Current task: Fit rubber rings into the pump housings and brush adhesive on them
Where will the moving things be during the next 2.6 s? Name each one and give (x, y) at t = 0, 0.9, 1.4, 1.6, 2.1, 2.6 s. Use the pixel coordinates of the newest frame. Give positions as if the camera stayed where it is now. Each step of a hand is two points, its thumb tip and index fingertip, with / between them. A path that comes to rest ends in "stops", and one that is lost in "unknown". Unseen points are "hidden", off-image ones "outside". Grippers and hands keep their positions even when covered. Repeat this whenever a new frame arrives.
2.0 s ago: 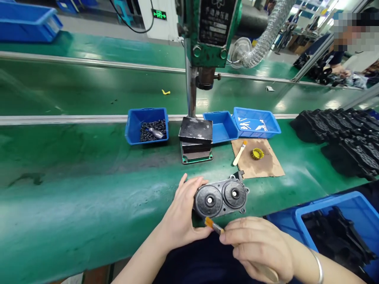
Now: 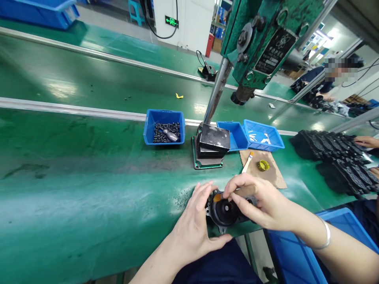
wooden-handled brush with orange bristles: (237, 192) (237, 188) (252, 190) (269, 205) (275, 225) (279, 233)
left hand: (228, 231)/(211, 189) (226, 225)/(213, 186) (221, 223)/(211, 183) (221, 221)/(211, 182) (221, 220)/(219, 188) (225, 221)/(221, 186)
right hand: (236, 198)/(229, 195) (238, 192)/(233, 190) (251, 194)/(248, 195) (265, 207)/(264, 205) (270, 229)/(271, 227) (274, 235)/(276, 236)

